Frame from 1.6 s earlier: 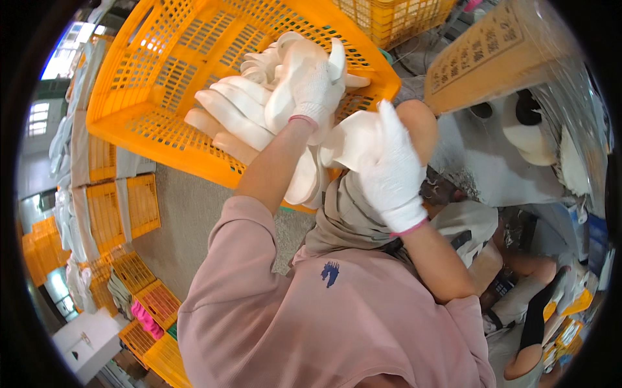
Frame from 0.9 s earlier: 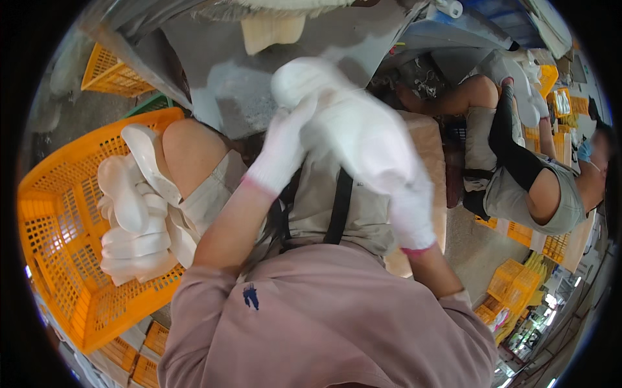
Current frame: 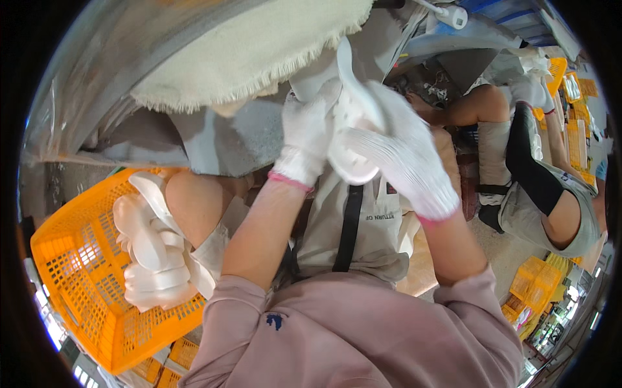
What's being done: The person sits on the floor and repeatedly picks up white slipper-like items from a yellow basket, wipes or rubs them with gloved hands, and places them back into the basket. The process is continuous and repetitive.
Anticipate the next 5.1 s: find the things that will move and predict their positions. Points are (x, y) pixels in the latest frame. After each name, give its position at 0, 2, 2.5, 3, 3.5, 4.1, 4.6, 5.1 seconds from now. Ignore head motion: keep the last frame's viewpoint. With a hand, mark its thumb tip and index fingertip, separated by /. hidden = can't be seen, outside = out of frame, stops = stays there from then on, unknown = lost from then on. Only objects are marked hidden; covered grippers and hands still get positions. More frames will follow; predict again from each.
white shoe sole: (356, 116) (283, 135) (278, 109) (295, 140) (310, 162) (309, 155) hidden hidden
white shoe sole: (141, 233) (141, 233) (141, 233) (141, 233) (141, 233) (141, 233) (132, 243) (364, 152)
left hand: (331, 87)/(331, 81) (250, 86)/(281, 83) (267, 98)/(280, 89) (270, 91)/(287, 83) (252, 103)/(277, 96) (252, 92)/(269, 90) (139, 239)/(126, 235) (264, 151)/(300, 137)
right hand: (347, 107)/(364, 74) (268, 194)/(269, 149) (262, 136)/(278, 111) (294, 194)/(300, 170) (324, 229)/(333, 214) (345, 191)/(345, 162) (411, 200)/(415, 177) (421, 181)/(424, 163)

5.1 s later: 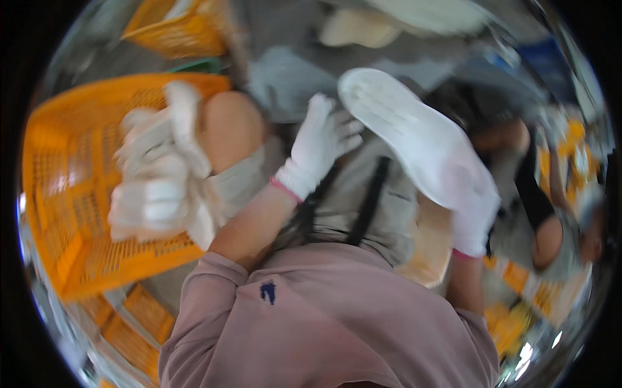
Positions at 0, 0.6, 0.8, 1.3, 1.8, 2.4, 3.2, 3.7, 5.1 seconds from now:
white shoe sole: (408, 131) (376, 64) (387, 107) (372, 60) (394, 85) (351, 61) (350, 74) (350, 58) (365, 127)
left hand: (328, 97)/(356, 101) (343, 58)/(330, 56) (376, 77)/(372, 81) (355, 49)/(339, 53) (377, 63)/(393, 73) (349, 63)/(354, 55) (328, 43)/(349, 48) (347, 65)/(343, 57) (322, 60)/(342, 61)
right hand: (452, 167)/(455, 154) (417, 57)/(417, 46) (410, 65)/(418, 51) (413, 45)/(424, 45) (393, 122)/(387, 100) (342, 73)/(351, 63) (331, 102)/(357, 80) (329, 67)/(348, 64) (382, 142)/(381, 139)

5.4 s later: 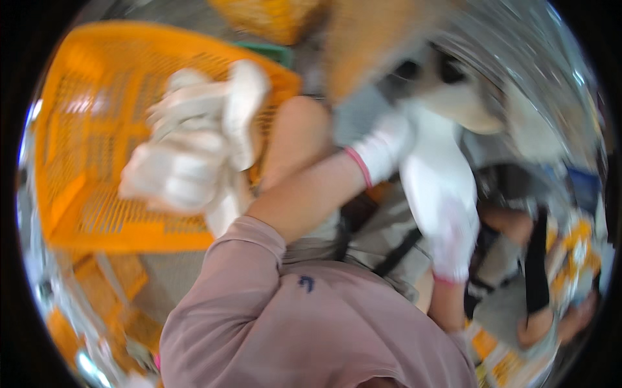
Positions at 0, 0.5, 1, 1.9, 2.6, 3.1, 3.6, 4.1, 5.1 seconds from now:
white shoe sole: (243, 112) (229, 119) (444, 199) (477, 167) (467, 163) (429, 124) (430, 120) (426, 151) (417, 156)
left hand: (430, 127)/(434, 128) (242, 109)/(242, 97) (443, 181)/(442, 172) (470, 133)/(465, 128) (470, 138)/(466, 135) (415, 90)/(425, 96) (430, 120)/(433, 110) (437, 90)/(442, 90) (418, 102)/(425, 105)
right hand: (442, 217)/(444, 205) (439, 263)/(448, 255) (458, 255)/(463, 239) (484, 173)/(503, 160) (468, 191)/(484, 163) (423, 152)/(438, 133) (429, 130)/(435, 133) (404, 175)/(419, 142) (408, 193)/(415, 187)

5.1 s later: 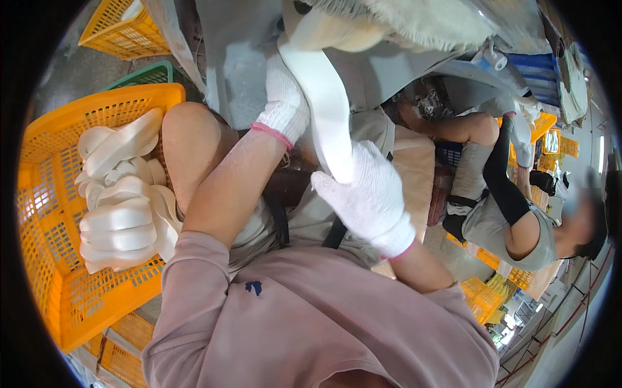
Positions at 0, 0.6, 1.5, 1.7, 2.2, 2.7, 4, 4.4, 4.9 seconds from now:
white shoe sole: (324, 107) (331, 126) (427, 151) hidden hidden hidden hidden hidden hidden
white shoe sole: (119, 253) (119, 253) (119, 253) (120, 255) (212, 215) (224, 200) (335, 55) (371, 103) (298, 82)
white shoe sole: (117, 220) (117, 220) (117, 220) (115, 219) (156, 173) (117, 226) (119, 220) stops
white shoe sole: (118, 239) (118, 239) (118, 239) (118, 239) (186, 199) (139, 190) (143, 213) stops
left hand: (306, 51)/(316, 51) (281, 58)/(305, 61) (239, 152)/(222, 128) (65, 252)/(69, 241) (145, 240)/(117, 212) (147, 221)/(131, 208) (303, 39)/(290, 30) (378, 64)/(376, 62) (303, 79)/(289, 73)
right hand: (319, 151)/(326, 141) (326, 178)/(341, 161) (405, 163)/(411, 146) (415, 188)/(420, 178) (185, 219)/(159, 158) (213, 208)/(196, 162) (389, 60)/(388, 62) (391, 94)/(406, 71) (377, 41)/(384, 45)

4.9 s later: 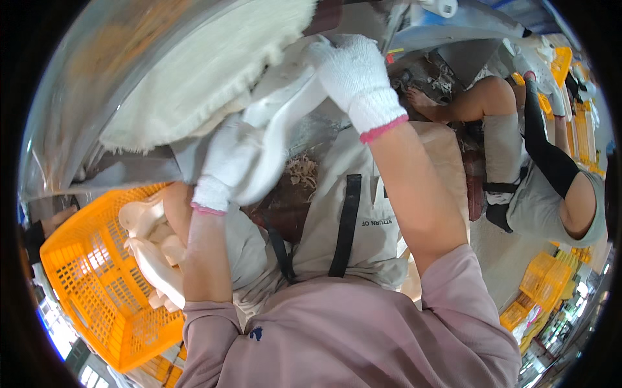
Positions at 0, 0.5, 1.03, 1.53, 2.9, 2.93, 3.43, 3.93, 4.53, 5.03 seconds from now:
white shoe sole: (277, 121) (303, 139) (273, 111) (289, 161) (334, 165) (331, 159) hidden hidden hidden hidden
white shoe sole: (157, 272) (157, 272) (157, 272) (157, 272) (157, 272) (157, 272) (158, 281) (342, 214) (303, 84) (332, 90)
left hand: (264, 126)/(256, 122) (253, 102)/(288, 90) (244, 96)/(259, 86) (239, 100)/(269, 87) (240, 109)/(282, 89) (241, 105)/(280, 88) (159, 260)/(139, 255) (260, 178)/(281, 181) (279, 97)/(270, 81) (313, 85)/(326, 81)
right hand: (309, 57)/(328, 54) (320, 180)/(302, 162) (261, 135)/(262, 116) (250, 201)/(258, 163) (342, 203)/(340, 185) (342, 197)/(339, 180) (436, 196)/(440, 182) (394, 185)/(391, 165) (329, 91)/(332, 82) (329, 126)/(365, 76)

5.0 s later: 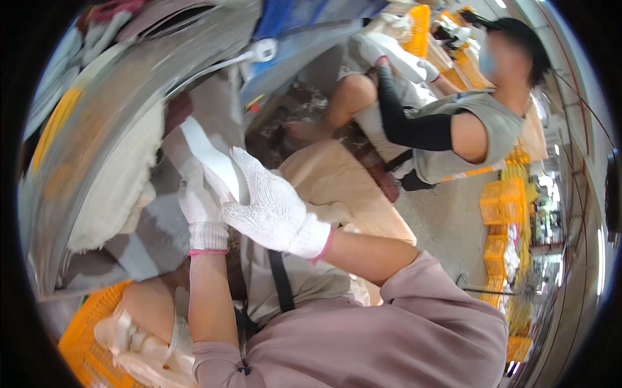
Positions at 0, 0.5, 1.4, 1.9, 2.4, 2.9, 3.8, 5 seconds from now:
white shoe sole: (209, 160) (194, 222) (166, 220) (162, 202) (197, 249) (172, 232) (157, 209) (217, 234)
left hand: (199, 160)/(209, 152) (186, 196)/(184, 196) (160, 186)/(171, 176) (173, 200)/(169, 194) (163, 181)/(184, 177) (154, 193)/(168, 181) (156, 202)/(160, 191) (164, 194)/(174, 176)
right hand: (218, 189)/(230, 137) (189, 139)/(201, 129) (176, 240)/(176, 223) (161, 220)/(164, 213) (192, 268)/(171, 226) (190, 263)/(183, 233) (151, 226)/(160, 207) (259, 239)/(253, 222)

